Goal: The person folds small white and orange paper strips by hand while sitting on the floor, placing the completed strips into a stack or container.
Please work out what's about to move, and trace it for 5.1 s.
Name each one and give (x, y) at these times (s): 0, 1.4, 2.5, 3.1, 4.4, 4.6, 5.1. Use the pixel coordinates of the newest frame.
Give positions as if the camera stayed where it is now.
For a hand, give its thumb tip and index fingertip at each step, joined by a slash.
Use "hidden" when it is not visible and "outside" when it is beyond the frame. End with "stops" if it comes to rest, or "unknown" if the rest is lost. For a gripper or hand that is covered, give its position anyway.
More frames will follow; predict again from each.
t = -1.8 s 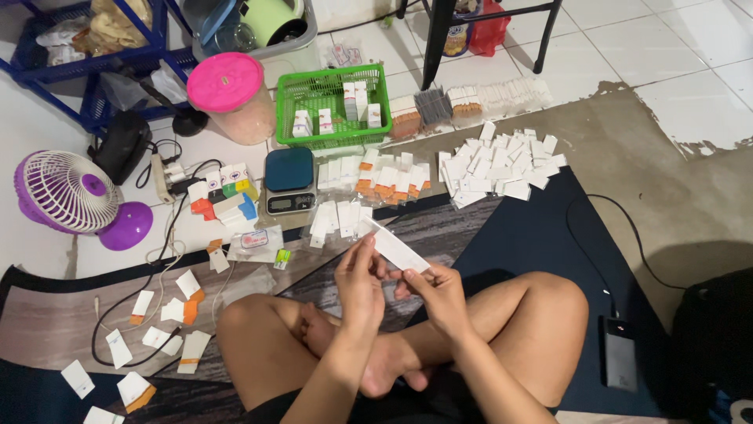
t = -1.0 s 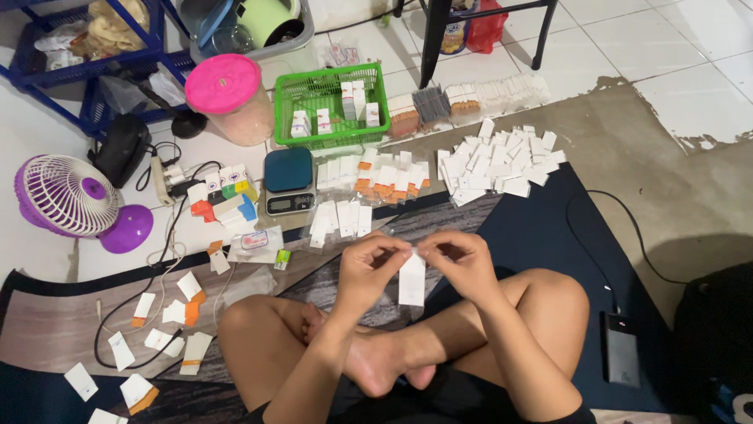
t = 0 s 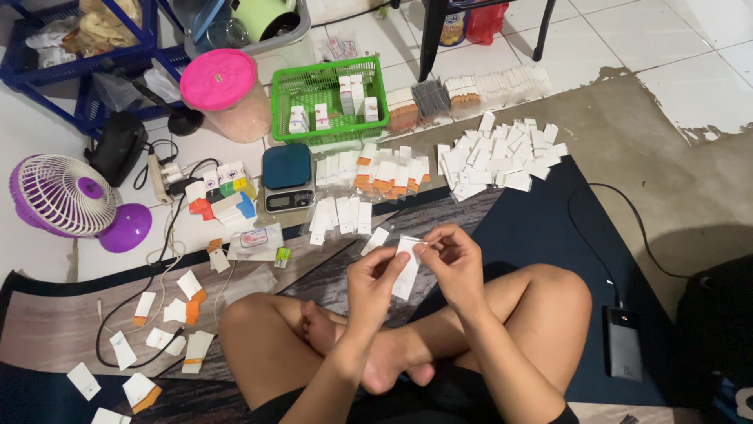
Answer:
white paper strip in clear sleeve: (406, 270) (401, 258) (422, 270) (452, 198) (480, 190) stops
white paper strip in clear sleeve: (374, 241) (374, 241) (374, 241) (374, 241) (385, 234) (394, 234) (396, 235)
small metal and pink stapler: hidden (455, 229) (457, 247) (458, 260) (406, 287) stops
left hand: (411, 254)/(409, 254) (402, 251)/(398, 252) (430, 274)/(422, 263) (455, 203)/(432, 184) (408, 235)/(403, 234) (379, 226)/(377, 224) (373, 225)/(370, 224)
right hand: (416, 244)/(428, 240) (467, 206)/(453, 209) (479, 219)/(471, 234) (473, 242)/(461, 250) (401, 242)/(401, 236) (408, 241)/(408, 237) (412, 239)/(413, 235)

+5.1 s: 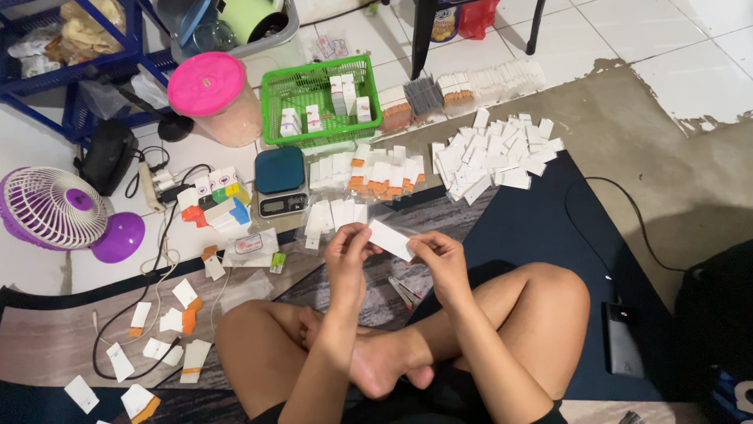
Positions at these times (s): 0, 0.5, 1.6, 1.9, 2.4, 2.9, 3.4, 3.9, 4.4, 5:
white paper strip in clear sleeve: (392, 240) (396, 240) (410, 281) (405, 262) (400, 242) (399, 244) (411, 271) (415, 283) (406, 276) (387, 266)
left hand: (369, 229)/(366, 227) (371, 233)/(373, 233) (385, 282)/(394, 276) (395, 267)/(394, 256) (405, 246)/(401, 260) (374, 233)/(375, 231) (416, 254)/(407, 250) (410, 257)/(409, 256) (413, 263)/(398, 248) (389, 249)/(384, 247)
right hand: (410, 242)/(410, 238) (414, 234)/(415, 230) (439, 278)/(428, 275) (429, 267)/(425, 260) (413, 254)/(410, 248) (406, 259)/(404, 252) (407, 250)/(407, 240) (420, 251)/(419, 253) (415, 251)/(422, 241) (413, 226)/(411, 221)

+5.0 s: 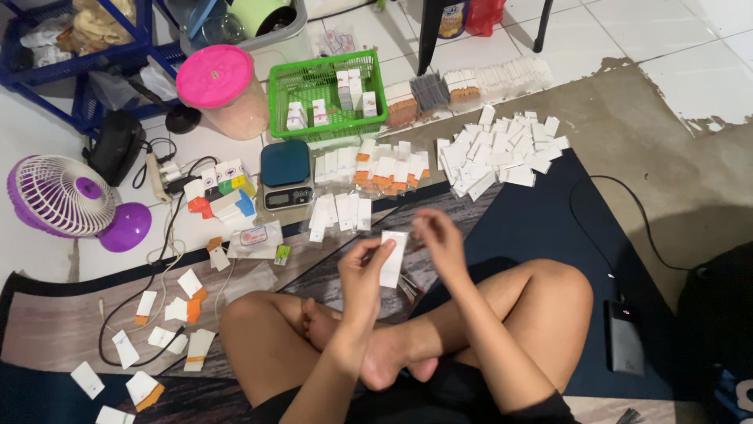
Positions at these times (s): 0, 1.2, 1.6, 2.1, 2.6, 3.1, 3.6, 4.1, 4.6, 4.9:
white paper strip in clear sleeve: (392, 259) (409, 263) (410, 268) (387, 258) (475, 184) stops
white paper strip in clear sleeve: (364, 214) (364, 214) (364, 214) (364, 214) (364, 214) (366, 208) (372, 219) (386, 224) (403, 222) (406, 232)
small metal and pink stapler: (409, 286) (447, 249) (448, 247) (460, 241) (403, 261) (398, 268) (405, 275) stops
left hand: (394, 242)/(389, 240) (423, 257)/(419, 255) (425, 258)/(421, 257) (394, 270)/(387, 262) (420, 199)/(413, 194) (360, 212)/(356, 215) (387, 226)/(378, 217) (402, 226)/(395, 216) (375, 216)/(376, 216) (381, 222)/(384, 219)
right hand: (418, 219)/(416, 214) (470, 224)/(451, 235) (474, 221)/(459, 231) (474, 221)/(467, 230) (400, 280)/(403, 263) (396, 274)/(397, 259) (399, 247)/(400, 234) (404, 234)/(405, 228) (424, 222)/(422, 218) (428, 224)/(427, 222)

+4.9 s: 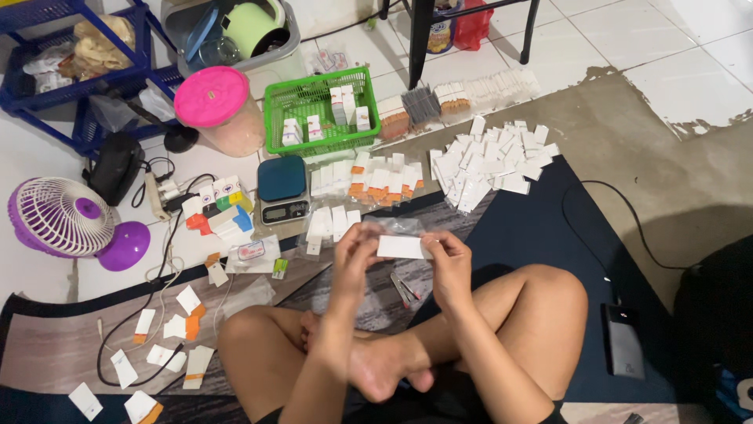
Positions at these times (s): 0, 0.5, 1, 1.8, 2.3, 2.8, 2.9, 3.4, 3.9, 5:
white paper strip in clear sleeve: (401, 246) (402, 244) (407, 244) (410, 252) (412, 269) (403, 253) (399, 248) (394, 246) (398, 243) (410, 269)
left hand: (378, 237)/(381, 233) (359, 215)/(357, 204) (382, 245)/(382, 243) (391, 244)/(390, 240) (389, 268)/(394, 265) (394, 249)/(387, 234) (394, 247)/(374, 217) (397, 248)/(393, 264) (377, 237)/(377, 248) (406, 246)/(406, 241)
right hand: (424, 237)/(423, 235) (426, 239)/(425, 235) (430, 236)/(429, 232) (433, 238)/(428, 234) (442, 266)/(433, 265) (423, 261)/(423, 255) (419, 257)/(420, 249) (411, 258)/(408, 254) (412, 257)/(409, 252) (413, 246)/(412, 237)

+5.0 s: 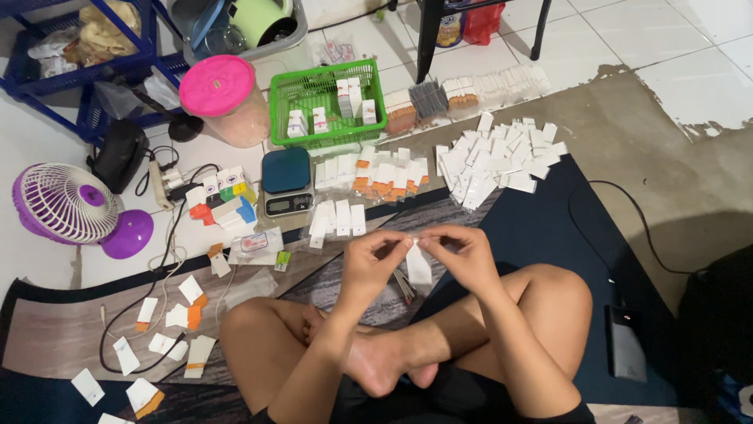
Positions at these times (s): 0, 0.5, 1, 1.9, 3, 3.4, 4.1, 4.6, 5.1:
white paper strip in clear sleeve: (418, 266) (418, 271) (410, 267) (390, 258) (405, 269) (411, 269) (394, 255) (506, 194) (506, 194)
small metal and pink stapler: (405, 287) (405, 287) (405, 287) (405, 287) (444, 255) (449, 254) (494, 256) (477, 255) (421, 281)
left hand: (413, 242)/(413, 237) (409, 245)/(416, 247) (417, 256)/(407, 246) (390, 241)/(386, 240) (422, 261)/(420, 262) (427, 262)/(424, 264) (404, 264)/(393, 256) (423, 232)/(420, 229) (361, 224)/(351, 224)
right hand: (420, 243)/(419, 233) (428, 249)/(427, 246) (420, 243)/(431, 241) (394, 256)/(403, 254) (469, 221)/(449, 246) (473, 219)/(455, 246) (519, 235)/(503, 249) (491, 232)/(483, 246) (409, 282)/(410, 271)

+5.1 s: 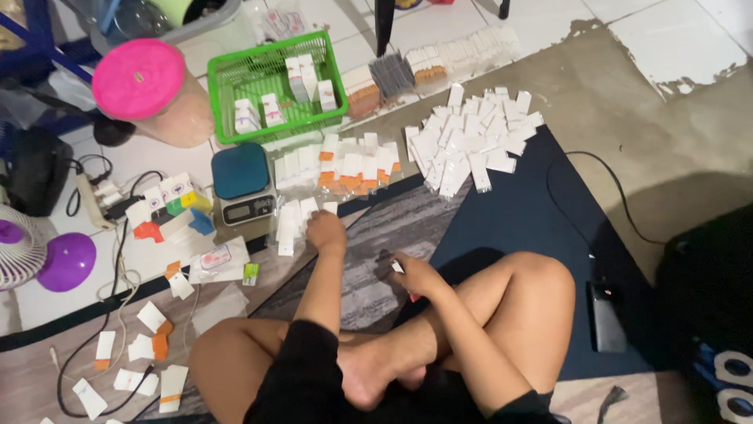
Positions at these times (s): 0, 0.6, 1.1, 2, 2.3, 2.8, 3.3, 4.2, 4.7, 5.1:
white paper strip in clear sleeve: (329, 212) (351, 231) (370, 266) (396, 273) (398, 287) (414, 314) (424, 358) (385, 273) (394, 276) (395, 303)
left hand: (333, 215)/(322, 216) (371, 219)/(362, 213) (373, 222)/(385, 226) (355, 239)/(357, 236) (376, 253)/(372, 242) (377, 260)/(377, 247) (375, 291)/(383, 283) (408, 250)/(403, 261) (361, 235)/(361, 231) (372, 238)/(372, 238)
right hand: (390, 274)/(390, 261) (378, 248)/(383, 236) (392, 242)/(390, 236) (404, 230)/(402, 223) (404, 235)/(404, 227) (427, 249)/(418, 238) (437, 286)/(425, 273) (398, 260)/(396, 252) (397, 263)/(395, 253) (414, 264)/(411, 228)

